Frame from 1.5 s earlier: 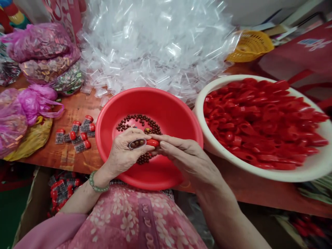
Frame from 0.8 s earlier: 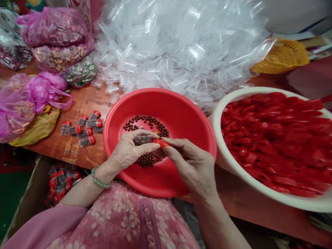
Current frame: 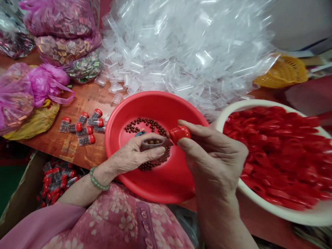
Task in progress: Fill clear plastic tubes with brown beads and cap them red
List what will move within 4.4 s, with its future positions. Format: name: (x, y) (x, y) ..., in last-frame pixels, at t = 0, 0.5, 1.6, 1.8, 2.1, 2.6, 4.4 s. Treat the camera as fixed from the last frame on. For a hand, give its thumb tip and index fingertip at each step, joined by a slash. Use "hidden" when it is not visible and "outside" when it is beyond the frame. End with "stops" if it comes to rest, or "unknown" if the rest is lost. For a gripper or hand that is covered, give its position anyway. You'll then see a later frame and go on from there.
clear plastic tube: (153, 143) (151, 148) (149, 145) (150, 144) (148, 152) (130, 151) (89, 130)
red plastic cap: (179, 134) (160, 139) (154, 139) (154, 138) hidden hidden (98, 131)
left hand: (174, 151)/(171, 148) (177, 156)/(166, 161) (171, 152)/(157, 165) (172, 152)/(156, 165) (151, 127)/(162, 152) unknown
right hand: (176, 138)/(181, 123) (160, 145)/(162, 137) (144, 156)/(150, 132) (146, 154)/(151, 131) (143, 155)/(148, 134) (133, 154)/(128, 134) (129, 171)/(132, 172)

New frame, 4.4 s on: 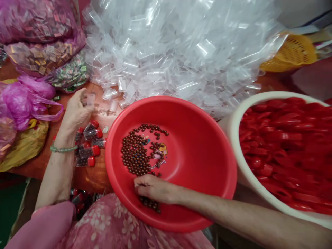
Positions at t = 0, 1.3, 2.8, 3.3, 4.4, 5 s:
clear plastic tube: (90, 100) (150, 161) (130, 163) (155, 169) (172, 177) (167, 171)
red plastic basin: (170, 163) (170, 163) (176, 157) (175, 162) stops
left hand: (95, 107)/(90, 89) (158, 172)/(158, 152) (123, 162)/(129, 143) (147, 174)/(146, 144) (179, 183)/(181, 170) (178, 179)/(174, 172)
right hand: (138, 192)/(142, 194) (204, 147)/(179, 158) (130, 173)/(128, 166) (155, 186)/(144, 167) (188, 194)/(191, 183) (185, 187)/(188, 183)

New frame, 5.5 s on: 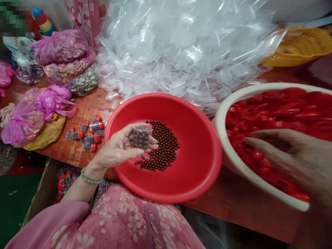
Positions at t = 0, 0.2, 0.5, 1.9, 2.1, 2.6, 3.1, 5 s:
clear plastic tube: (141, 138) (143, 138) (142, 134) (143, 142) (142, 143) (139, 142) (148, 154) (147, 160)
red plastic cap: hidden hidden hidden (168, 144) (163, 146) (159, 144) (158, 147) hidden
left hand: (148, 152)/(150, 129) (148, 154)/(152, 127) (149, 144)/(152, 128) (163, 146)/(159, 141) (162, 146)/(159, 142) (158, 145)/(155, 140) (169, 166)/(163, 165) (152, 135)/(156, 154)

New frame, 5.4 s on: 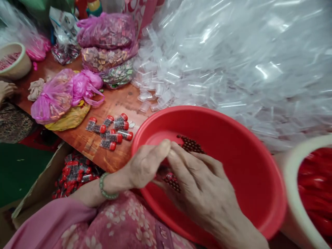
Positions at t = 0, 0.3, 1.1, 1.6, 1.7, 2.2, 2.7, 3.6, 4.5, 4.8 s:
clear plastic tube: (165, 168) (114, 127) (112, 127) stops
clear plastic tube: hidden hidden hidden (194, 135) (198, 141) (178, 163) (214, 155) hidden hidden hidden
red plastic basin: (207, 173) (207, 173) (207, 173) (207, 173) (207, 173) (207, 173) (199, 160) (221, 138) (209, 134) (207, 139)
left hand: (161, 146)/(161, 158) (121, 123)/(118, 127) (145, 91)/(144, 87) (207, 153)/(210, 129) (214, 162)/(216, 136) (190, 173)/(190, 149) (153, 143)/(144, 120) (161, 147)/(183, 110) (176, 135)/(186, 108) (161, 140)/(162, 110)
right hand: (163, 173)/(163, 154) (173, 163)/(169, 152) (181, 158)/(174, 153) (185, 150)/(194, 131) (186, 153)/(195, 136) (184, 174)/(180, 174) (218, 157)/(214, 159) (215, 148)/(210, 155) (168, 169)/(161, 166) (153, 168)/(146, 157)

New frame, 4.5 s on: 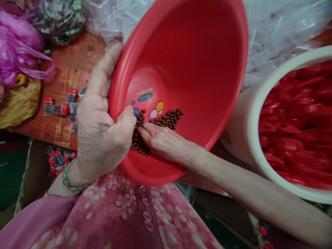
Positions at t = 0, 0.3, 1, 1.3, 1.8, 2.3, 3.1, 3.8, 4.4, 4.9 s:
clear plastic tube: hidden hidden (156, 122) (164, 124) (164, 134) (161, 130) (156, 129) (139, 120) (178, 117) (211, 141)
red plastic basin: (176, 86) (175, 95) (165, 116) stops
left hand: (136, 101)/(140, 48) (123, 112)/(115, 66) (156, 128)/(164, 98) (167, 135)/(177, 119) (172, 144)/(183, 126) (172, 148)/(181, 120) (168, 145)/(173, 128) (163, 136)/(159, 125) (193, 131)/(191, 126) (232, 155)/(220, 146)
right hand: (145, 136)/(139, 135) (128, 142)/(120, 132) (155, 138)/(141, 116) (167, 139)/(158, 118) (169, 144)/(167, 130) (163, 145)/(166, 124) (160, 147)/(177, 132) (159, 144)/(172, 139) (267, 119)/(271, 117) (328, 122)/outside

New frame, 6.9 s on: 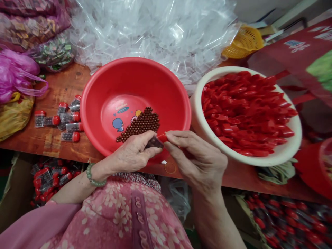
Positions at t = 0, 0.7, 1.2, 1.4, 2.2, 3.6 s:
clear plastic tube: (154, 143) (148, 138) (150, 141) (150, 141) (136, 144) hidden
red plastic cap: (163, 138) (158, 136) (156, 133) (155, 132) hidden hidden
left hand: (161, 150)/(159, 151) (158, 134)/(157, 142) (161, 139)/(160, 144) (164, 139)/(160, 143) (143, 122)/(138, 140) unknown
right hand: (164, 144)/(161, 140) (160, 148)/(161, 132) (143, 155)/(154, 125) (143, 151)/(154, 123) (127, 148)/(129, 121) (135, 126)/(140, 121)

